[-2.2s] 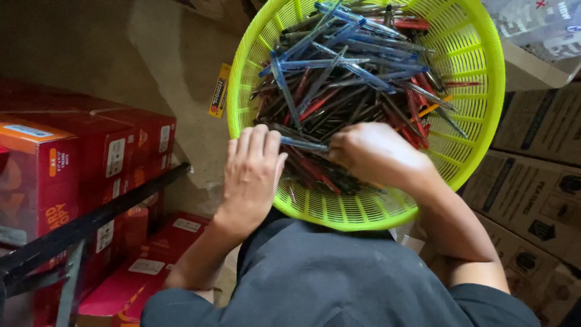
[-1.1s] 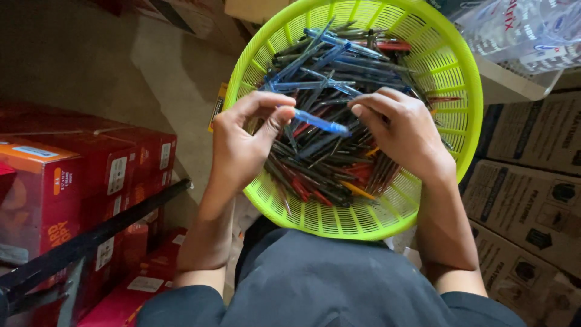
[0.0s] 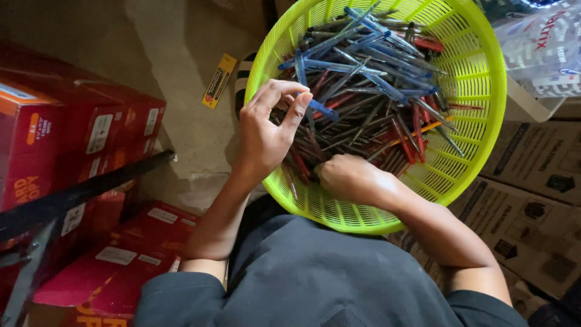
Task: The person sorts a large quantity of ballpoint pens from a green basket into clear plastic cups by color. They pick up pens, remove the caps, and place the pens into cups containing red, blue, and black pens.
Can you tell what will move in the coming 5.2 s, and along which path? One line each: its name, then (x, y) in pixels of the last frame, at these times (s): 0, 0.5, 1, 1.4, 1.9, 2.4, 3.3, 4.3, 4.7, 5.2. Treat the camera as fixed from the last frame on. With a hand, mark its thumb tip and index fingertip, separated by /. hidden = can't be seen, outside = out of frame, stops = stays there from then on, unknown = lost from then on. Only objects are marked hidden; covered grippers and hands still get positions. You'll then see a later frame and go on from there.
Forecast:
blue ballpoint pen: (314, 105) (312, 108) (307, 110) (305, 113) (289, 102) (294, 100) (298, 105) outside outside outside
left hand: (309, 97)/(304, 91) (304, 99)/(298, 92) (301, 101)/(296, 95) (301, 105)/(295, 97) (282, 98)/(277, 92) (272, 100)/(267, 94) (267, 102)/(262, 102) outside outside outside
right hand: (330, 182)/(337, 186) (318, 185)/(320, 184) (316, 182)/(318, 184) (314, 195)/(316, 183) (356, 177)/(353, 165) (386, 91)/(382, 73) (355, 128)/(358, 116) outside outside outside

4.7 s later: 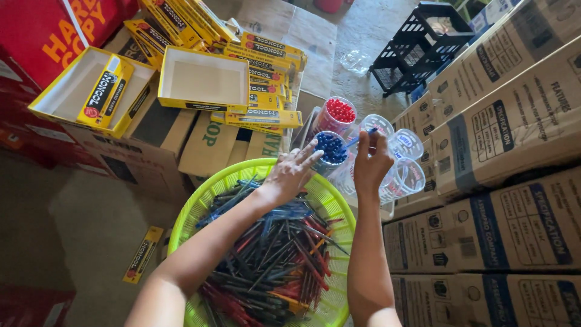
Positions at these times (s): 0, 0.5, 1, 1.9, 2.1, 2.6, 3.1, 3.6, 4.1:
blue ballpoint pen: (358, 139) (354, 138) (353, 137) (353, 137) (368, 134) (356, 135) (358, 130) (354, 127) (345, 131)
left hand: (311, 175)/(321, 151) (309, 175)/(322, 151) (308, 175)/(320, 151) (313, 154)/(321, 140) (319, 150)/(320, 137) (320, 152)/(321, 138) (327, 163)/(321, 126) (325, 163)/(321, 139) (327, 161)/(323, 135)
right hand: (363, 133)/(367, 136) (346, 138)/(352, 143) (352, 137)/(357, 134) (358, 133)/(359, 136) (378, 127)/(379, 127) (364, 128)/(366, 124) (363, 131)/(367, 130) (359, 124)/(363, 125) (341, 133)/(348, 130)

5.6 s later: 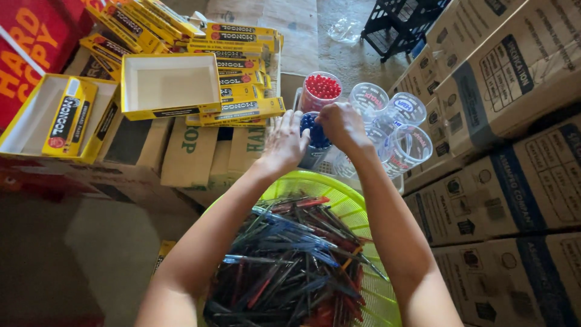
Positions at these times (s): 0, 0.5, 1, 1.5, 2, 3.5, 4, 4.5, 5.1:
clear cup of blue pens: (314, 138) (312, 136) (310, 136) (310, 135) (309, 136) (310, 123) (317, 126) (315, 125) (309, 146)
empty clear plastic cup: (343, 162) (343, 162) (343, 162) (343, 162) (343, 162) (343, 162) (343, 162) (344, 158) (285, 107)
left hand: (308, 131)/(297, 110) (297, 124)/(295, 122) (294, 126)/(294, 117) (296, 128)/(298, 118) (305, 129)/(298, 121) (304, 135)/(305, 120) (307, 133)/(305, 118) (324, 141)/(325, 127) (293, 118)/(270, 127)
right hand: (318, 117)/(321, 118) (323, 119)/(322, 117) (333, 115)/(325, 111) (328, 115)/(327, 116) (317, 130)/(322, 124) (332, 109)/(333, 109) (358, 117)/(364, 123) (342, 144)/(349, 139) (364, 115)/(353, 98)

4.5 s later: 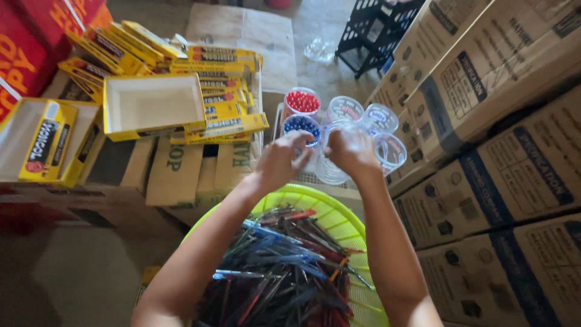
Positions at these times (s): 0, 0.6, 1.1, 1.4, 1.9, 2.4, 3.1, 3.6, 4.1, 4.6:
blue ballpoint pen: (331, 127) (328, 127) (307, 145) hidden hidden hidden hidden hidden hidden hidden
clear cup of blue pens: (300, 134) (295, 153) (300, 146) (309, 142) (334, 148) (332, 152) (330, 165) stops
empty clear plastic cup: (329, 163) (274, 114) (271, 108) (275, 109) (292, 129) (303, 138) (289, 152) (289, 152) (289, 152) (305, 154)
black ballpoint pen: hidden hidden hidden hidden hidden hidden hidden hidden (293, 200) (313, 129)
left hand: (309, 149)/(309, 137) (279, 128)/(259, 137) (287, 126)/(267, 127) (290, 125)/(270, 125) (303, 139)/(288, 130) (304, 150)/(297, 142) (295, 184)/(294, 177) (275, 231)/(272, 231) (294, 182)/(298, 176) (305, 130)/(310, 125)
right hand: (326, 152)/(332, 148) (344, 125)/(333, 109) (304, 152)/(313, 140) (313, 153)/(323, 145) (336, 158)/(358, 145) (332, 143)/(345, 146) (291, 222)/(295, 216) (279, 245)/(283, 240) (295, 188)/(303, 181) (322, 112)/(325, 108)

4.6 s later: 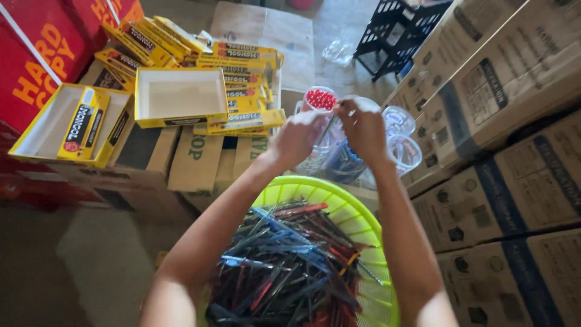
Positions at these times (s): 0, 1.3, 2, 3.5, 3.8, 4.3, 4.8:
black ballpoint pen: (328, 125) (315, 122) (314, 129) (314, 129) (314, 129) (315, 129) (314, 135)
left hand: (320, 126)/(325, 121) (307, 136)/(304, 119) stops
right hand: (338, 109)/(340, 106) (324, 109)/(326, 105) (318, 122)/(318, 117) (316, 125)/(322, 124) stops

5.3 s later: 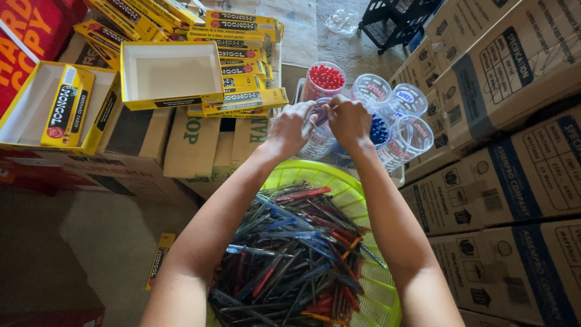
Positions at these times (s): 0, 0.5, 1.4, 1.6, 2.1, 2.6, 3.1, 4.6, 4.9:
black ballpoint pen: (323, 115) hidden hidden hidden hidden hidden hidden (365, 128) (356, 113)
left hand: (315, 117)/(312, 102) (316, 117)/(314, 103) (315, 118)/(314, 102) (316, 118)/(314, 103) (317, 117)/(314, 103) (317, 106)/(316, 101) (321, 185)/(318, 184) (315, 160)/(318, 140) (312, 154)/(317, 133)
right hand: (325, 106)/(330, 108) (318, 107)/(328, 117) (318, 111)/(322, 115) (319, 112)/(321, 113) (322, 106)/(327, 110) (314, 130)/(316, 128) (334, 198)/(339, 201) (398, 131)/(402, 124) (369, 115)/(374, 106)

